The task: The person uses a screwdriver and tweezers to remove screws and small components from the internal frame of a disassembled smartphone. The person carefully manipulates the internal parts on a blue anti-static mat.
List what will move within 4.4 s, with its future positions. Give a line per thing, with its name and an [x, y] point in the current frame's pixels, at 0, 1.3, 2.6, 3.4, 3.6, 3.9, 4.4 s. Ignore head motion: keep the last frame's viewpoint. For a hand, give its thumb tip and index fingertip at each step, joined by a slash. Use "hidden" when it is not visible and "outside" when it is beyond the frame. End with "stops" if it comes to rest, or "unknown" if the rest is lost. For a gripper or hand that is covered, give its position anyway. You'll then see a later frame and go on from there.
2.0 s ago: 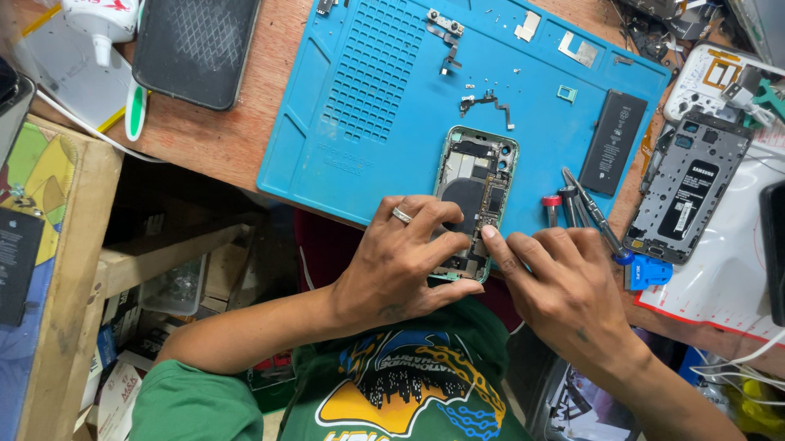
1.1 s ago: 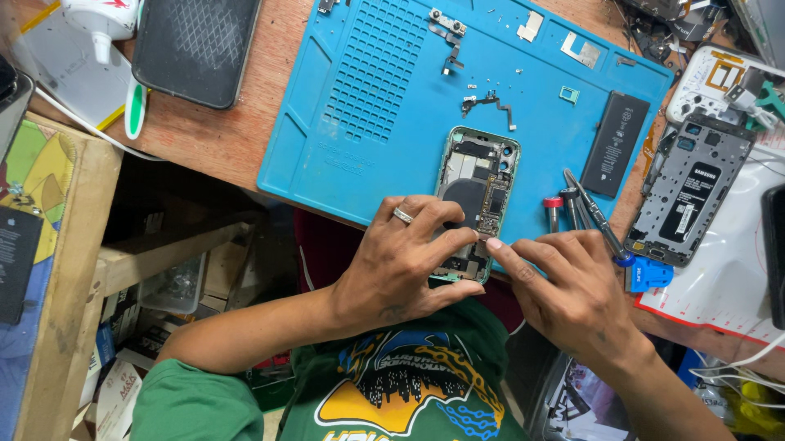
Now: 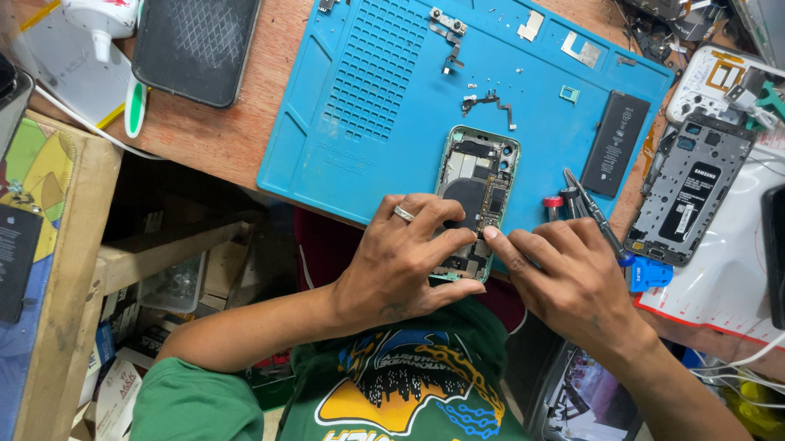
metal tweezers: [583, 209] [583, 209] [583, 209] [583, 209] [583, 209] [583, 209] [605, 228]
left hand: [478, 296]/[467, 236] [478, 298]/[469, 243] [481, 294]/[472, 240] [490, 212]/[505, 191] [491, 201]/[493, 186] [484, 198]/[488, 181] [474, 186]/[482, 172]
right hand: [505, 272]/[487, 229] [510, 269]/[489, 233] [507, 271]/[488, 235] [650, 143]/[659, 130] [590, 184]/[591, 166] [630, 221]/[642, 209] [599, 251]/[615, 243]

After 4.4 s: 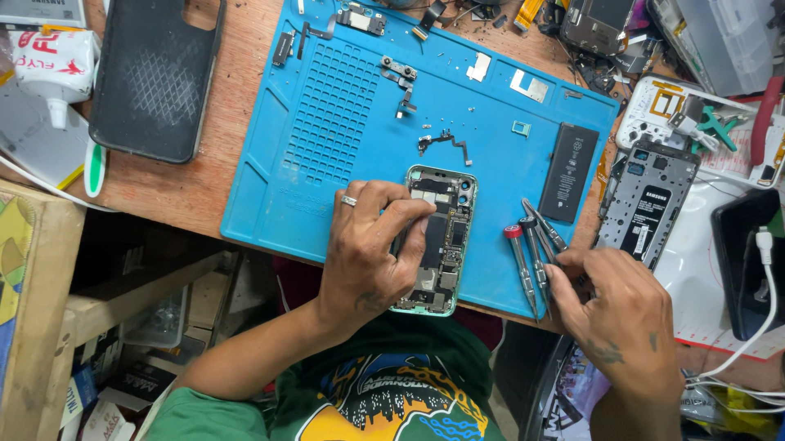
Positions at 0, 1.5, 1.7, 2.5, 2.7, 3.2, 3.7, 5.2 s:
metal tweezers: [549, 254] [537, 243] [531, 246] [531, 241] [531, 241] [533, 238] [534, 240] [539, 238]
left hand: [422, 222]/[427, 210] [407, 230]/[424, 213] [415, 230]/[421, 215] stops
right hand: [551, 272]/[565, 264] [504, 230]/[536, 224] [491, 232]/[518, 226] [486, 229]/[509, 224] [487, 227]/[510, 223] [488, 228]/[510, 222] [487, 228]/[511, 222] [493, 229]/[517, 225]

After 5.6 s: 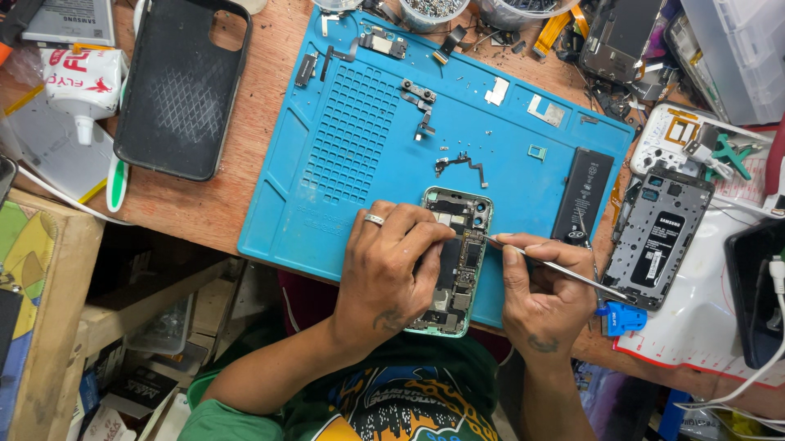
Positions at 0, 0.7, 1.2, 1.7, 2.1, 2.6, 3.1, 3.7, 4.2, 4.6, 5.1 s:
left hand: [437, 247]/[444, 237] [437, 248]/[445, 237] [438, 248]/[445, 237] [438, 248]/[447, 236] [437, 249]/[446, 236] [436, 248]/[446, 237] [435, 248]/[444, 236] [439, 250]/[447, 237] [454, 261]/[465, 238] stops

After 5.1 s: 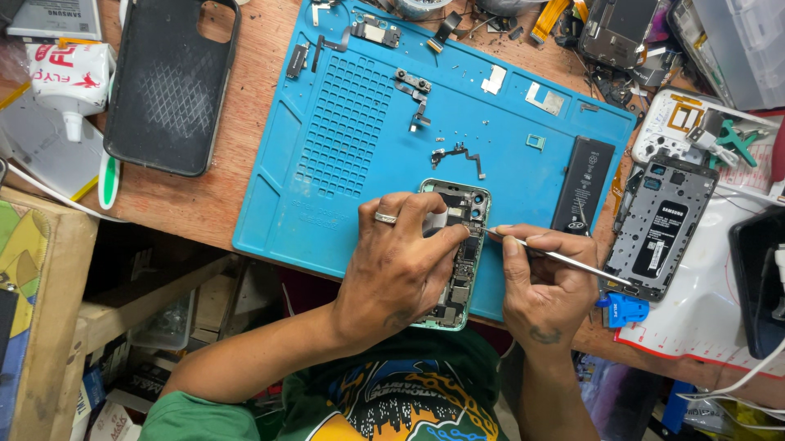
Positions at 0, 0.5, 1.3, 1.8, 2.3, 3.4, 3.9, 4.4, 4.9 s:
left hand: [454, 255]/[465, 231] [452, 255]/[464, 230] [452, 256]/[463, 230] [452, 256]/[462, 231] [451, 253]/[462, 229] [449, 253]/[473, 224] [434, 255]/[460, 220] stops

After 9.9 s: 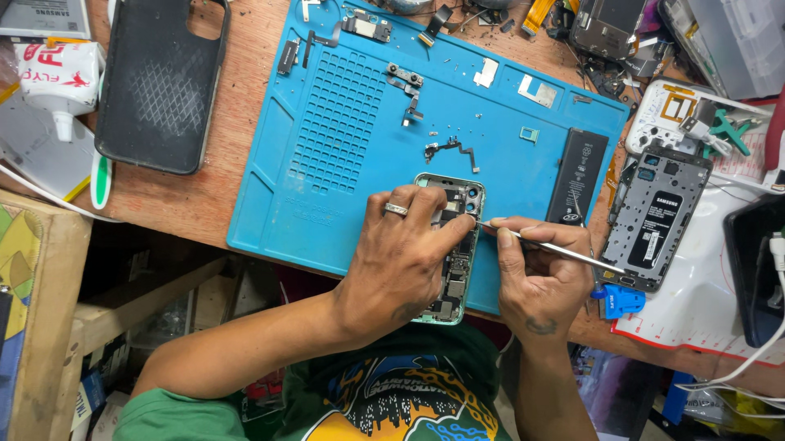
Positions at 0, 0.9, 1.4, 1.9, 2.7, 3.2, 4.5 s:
metal tweezers: [554, 249] [553, 245] [553, 245] [554, 247] [554, 246] [559, 246] [528, 236]
left hand: [438, 243]/[470, 216] [437, 245]/[468, 215] [436, 246]/[466, 216] [432, 245]/[460, 215] [430, 245]/[454, 219] [426, 248]/[453, 215] [402, 224]/[422, 209]
right hand: [504, 233]/[530, 231] [504, 230]/[530, 228] [502, 231]/[528, 230] [505, 232]/[529, 230] [503, 230]/[529, 228] [508, 231]/[533, 230] [573, 192]/[581, 178]

